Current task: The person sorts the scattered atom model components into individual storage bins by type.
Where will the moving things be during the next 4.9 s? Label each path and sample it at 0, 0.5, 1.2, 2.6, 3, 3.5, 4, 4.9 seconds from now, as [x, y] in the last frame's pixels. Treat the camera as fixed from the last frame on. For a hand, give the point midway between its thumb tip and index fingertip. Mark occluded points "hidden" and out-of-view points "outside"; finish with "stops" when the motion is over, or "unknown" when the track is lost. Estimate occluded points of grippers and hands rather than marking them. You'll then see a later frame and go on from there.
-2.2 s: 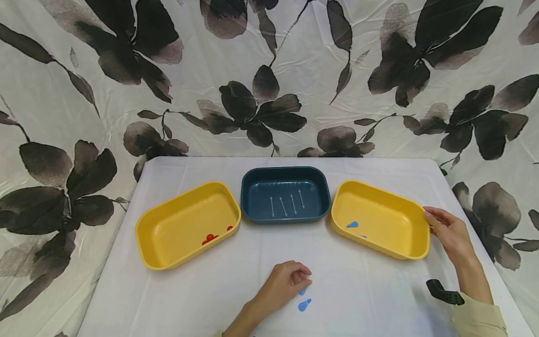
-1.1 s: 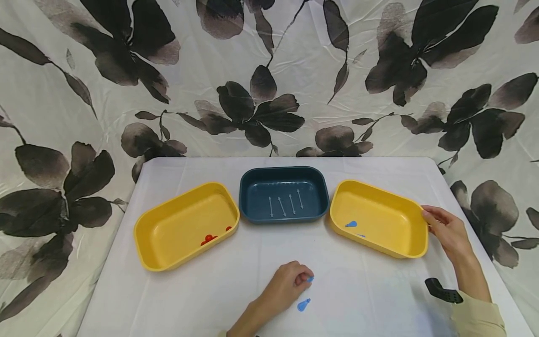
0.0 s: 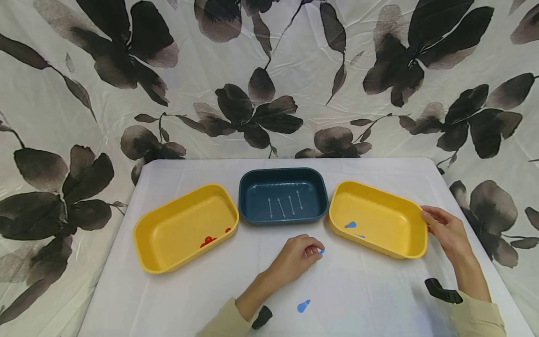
blue teardrop-shaped model piece: [321, 252] [330, 236] [345, 221] [366, 222] [364, 225] [362, 229] [361, 233] [361, 233]
left hand: [314, 252] [323, 237] [338, 221] [358, 221] [356, 226] [354, 225] [354, 223] [349, 223]

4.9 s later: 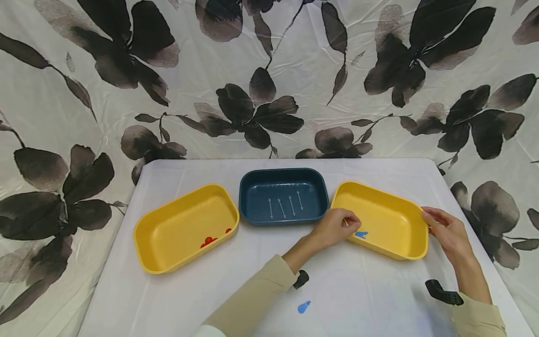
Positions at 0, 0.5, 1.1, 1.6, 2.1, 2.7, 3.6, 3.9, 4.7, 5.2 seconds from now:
blue teardrop-shaped model piece: [303, 307] [303, 307] [303, 307] [303, 307] [303, 307] [308, 301] [317, 274] [321, 267] [333, 245] [347, 228]
left hand: [350, 224] [341, 232] [324, 249] [311, 269] [306, 292] [304, 300] [311, 274] [315, 265] [327, 245] [340, 230]

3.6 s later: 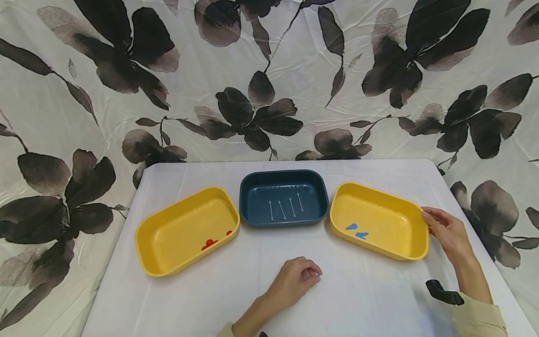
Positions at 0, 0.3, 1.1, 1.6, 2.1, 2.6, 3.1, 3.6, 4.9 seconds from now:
blue teardrop-shaped model piece: [318, 275] [321, 268] [333, 246] [347, 229] [355, 220] [360, 213] hidden hidden hidden
left hand: [312, 275] [315, 266] [327, 246] [340, 231] [348, 220] [352, 212] [355, 213] [350, 215] [351, 215]

